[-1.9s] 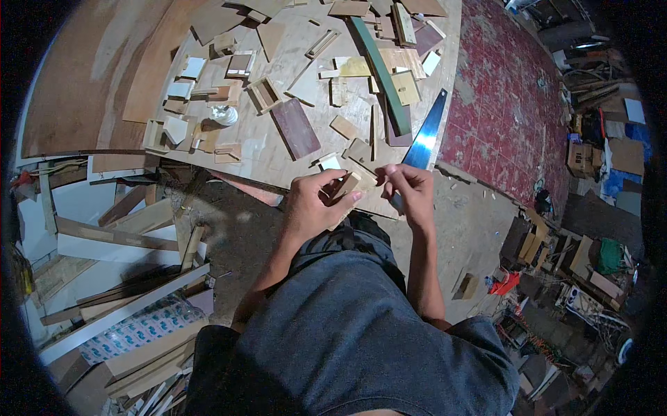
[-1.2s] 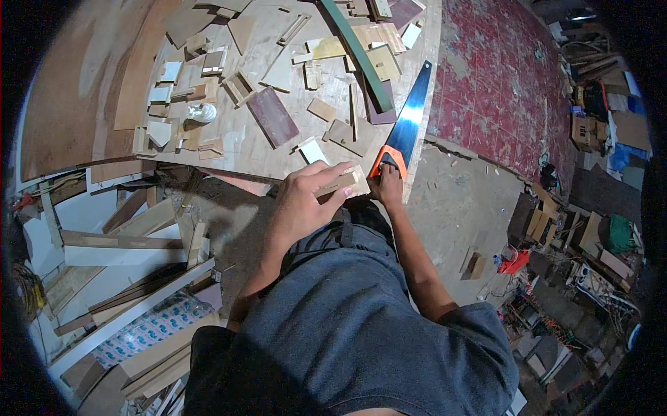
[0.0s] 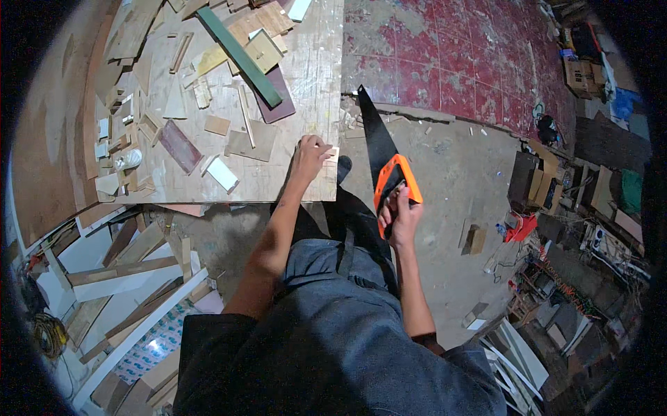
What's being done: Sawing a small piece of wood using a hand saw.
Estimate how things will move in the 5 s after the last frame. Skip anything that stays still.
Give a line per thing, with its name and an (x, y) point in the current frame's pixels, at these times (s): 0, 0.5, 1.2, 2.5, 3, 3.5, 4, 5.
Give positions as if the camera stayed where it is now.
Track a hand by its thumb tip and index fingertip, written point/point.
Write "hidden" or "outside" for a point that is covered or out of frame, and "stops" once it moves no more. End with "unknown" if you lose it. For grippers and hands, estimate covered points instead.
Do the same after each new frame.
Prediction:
hand saw with orange handle: (385, 158) (357, 156) (350, 159) (348, 155) (351, 148) (353, 142) (347, 137) (347, 142)
left hand: (328, 156)/(331, 149) (329, 159)/(332, 148) (332, 158)/(335, 148) (333, 130)/(329, 114) (327, 130)/(323, 116) stops
right hand: (404, 185)/(396, 195) (365, 182)/(364, 185) (356, 183)/(355, 186) (344, 191)/(348, 194) (348, 178)/(349, 182) (351, 168)/(351, 177) (343, 160)/(342, 167) (343, 162)/(343, 170)

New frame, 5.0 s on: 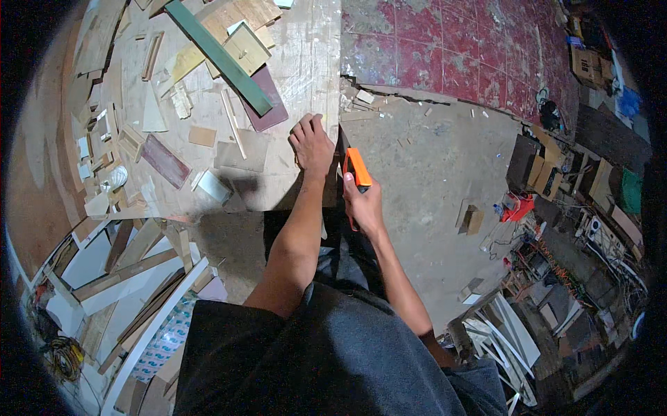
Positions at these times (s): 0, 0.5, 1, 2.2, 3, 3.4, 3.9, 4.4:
hand saw with orange handle: (349, 157) (354, 169) (351, 163) (382, 164) (396, 187) (401, 181) (392, 196) (385, 210)
small wooden block: (319, 148) (318, 147) (317, 149) (320, 154) (326, 154) (301, 154) (317, 191) (332, 169)
left hand: (322, 131)/(318, 116) (321, 130)/(319, 114) (320, 130)/(318, 114) (318, 130)/(318, 114) (321, 146)/(320, 137) (301, 160)/(293, 153) (322, 199)/(316, 178) (335, 174)/(324, 157)
right hand: (345, 175)/(345, 181) (354, 191)/(354, 201) (347, 181)/(347, 187) (388, 178)/(383, 193) (397, 194)/(392, 207) (402, 189)/(398, 203) (390, 208)/(387, 222) (382, 226)/(378, 235)

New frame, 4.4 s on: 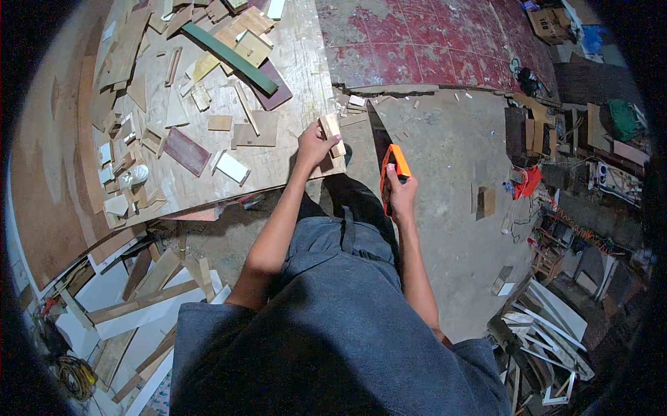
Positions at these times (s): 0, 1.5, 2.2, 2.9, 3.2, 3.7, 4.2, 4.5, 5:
hand saw with orange handle: (386, 149) (363, 129) (350, 114) (343, 107) stops
left hand: (336, 137)/(324, 127) (309, 133)/(303, 129) (320, 134)/(318, 129) (324, 134)/(319, 131) (330, 130)/(321, 129) (333, 127)/(323, 129) (339, 133)/(326, 131) (332, 133)/(326, 131) (331, 133)/(328, 132)
right hand: (387, 163)/(386, 177) (366, 145)/(365, 155) (358, 133)/(355, 142) (352, 120)/(352, 133) (352, 115)/(355, 129) (350, 112)/(355, 126) stops

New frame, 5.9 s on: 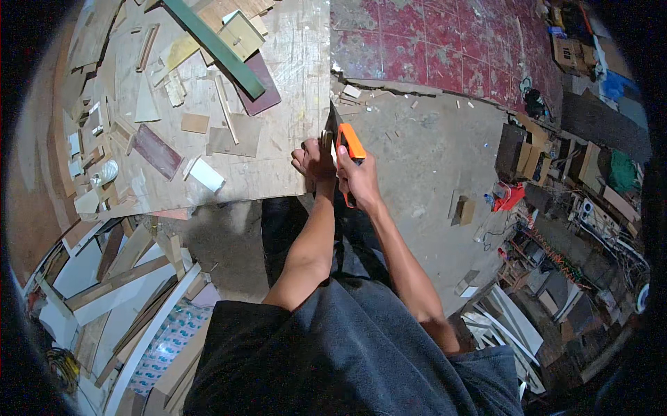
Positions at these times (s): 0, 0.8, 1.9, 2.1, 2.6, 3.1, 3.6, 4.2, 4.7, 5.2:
hand saw with orange handle: (340, 130) (338, 133) (339, 132) (338, 132) (339, 135) (338, 126) (335, 125) (336, 105) (401, 77) (394, 137)
left hand: (327, 141)/(319, 145) (328, 146)/(313, 144) (324, 140)/(314, 144) (324, 140)/(313, 144) (325, 144)/(314, 143) (324, 140)/(315, 145) (324, 142)/(310, 142) (312, 146)/(311, 141) (325, 141)/(317, 141) (322, 141)/(315, 143)
right hand: (340, 147)/(339, 158) (337, 151)/(337, 161) (339, 144)/(342, 159) (339, 144)/(343, 161) (339, 148)/(342, 165) (337, 136)/(336, 150) (335, 119)/(336, 132) (348, 77)/(348, 90) (401, 92)/(401, 104) (383, 160)/(386, 167)

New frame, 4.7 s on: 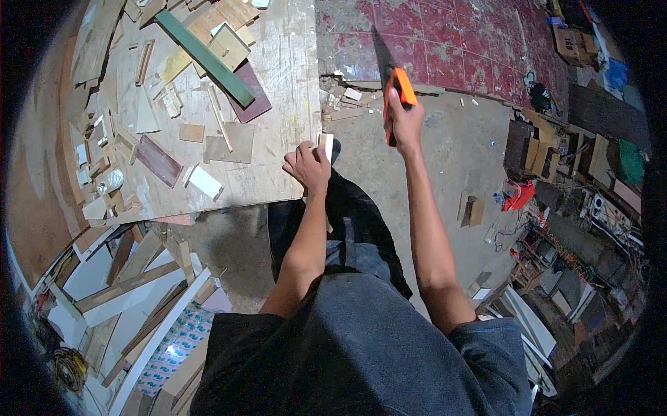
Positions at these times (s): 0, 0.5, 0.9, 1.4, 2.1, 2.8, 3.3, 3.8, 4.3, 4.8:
hand saw with orange handle: (392, 75) (391, 137) (331, 122) (305, 121) (289, 119) stops
small wooden block: (325, 151) (318, 150) (284, 174) (222, 223) (193, 238) (210, 249) (226, 249) (242, 208) (266, 148) (266, 148)
thin pale wood slice: hidden hidden hidden hidden hidden (223, 243) (239, 244) (289, 217) (284, 224) (265, 234)
left hand: (320, 144)/(312, 144) (317, 145)/(310, 146) (285, 172)/(276, 173) (227, 216)/(216, 223) (201, 234)/(190, 240) (228, 249)/(216, 238) (241, 250)/(230, 242) (244, 203)/(235, 196) (265, 196)/(271, 189) (253, 239)/(257, 234)
right hand: (390, 90)/(391, 102) (379, 161)/(383, 168) (326, 176)/(330, 171) (290, 182)/(295, 177) (250, 187)/(253, 182) (229, 244)/(234, 237) (247, 235)/(252, 234) (297, 201)/(293, 209) (291, 219)/(292, 221) (275, 226)/(272, 227)

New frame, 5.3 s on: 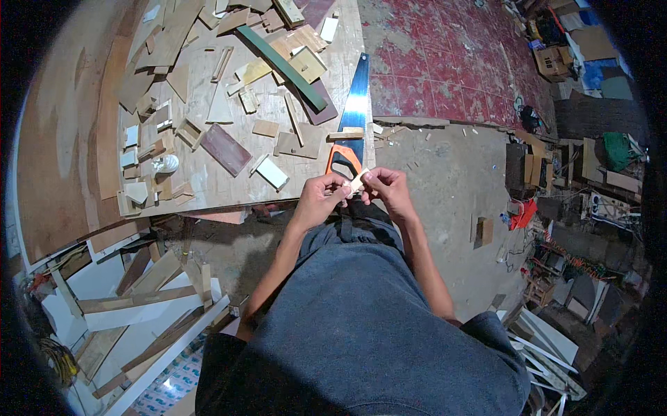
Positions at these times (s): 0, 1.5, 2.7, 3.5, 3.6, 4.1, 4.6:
hand saw with orange handle: (352, 123) (352, 123) (358, 116) (408, 150) (409, 162) (392, 161) (389, 161)
small wooden block: (345, 135) (345, 135) (346, 112) (328, 87) stops
thin pale wood slice: (356, 184) (335, 177) (324, 186) (361, 155) (366, 158) stops
left hand: (349, 188)/(350, 189) (333, 172)/(335, 167) (320, 181)/(316, 174) (361, 154)/(357, 152) (367, 155)/(365, 154) stops
right hand: (366, 174)/(362, 180) (351, 171)/(355, 168) (342, 161)/(345, 162) (417, 173)/(419, 175) (411, 186)/(414, 186) (393, 192)/(396, 191) (392, 191)/(395, 191)

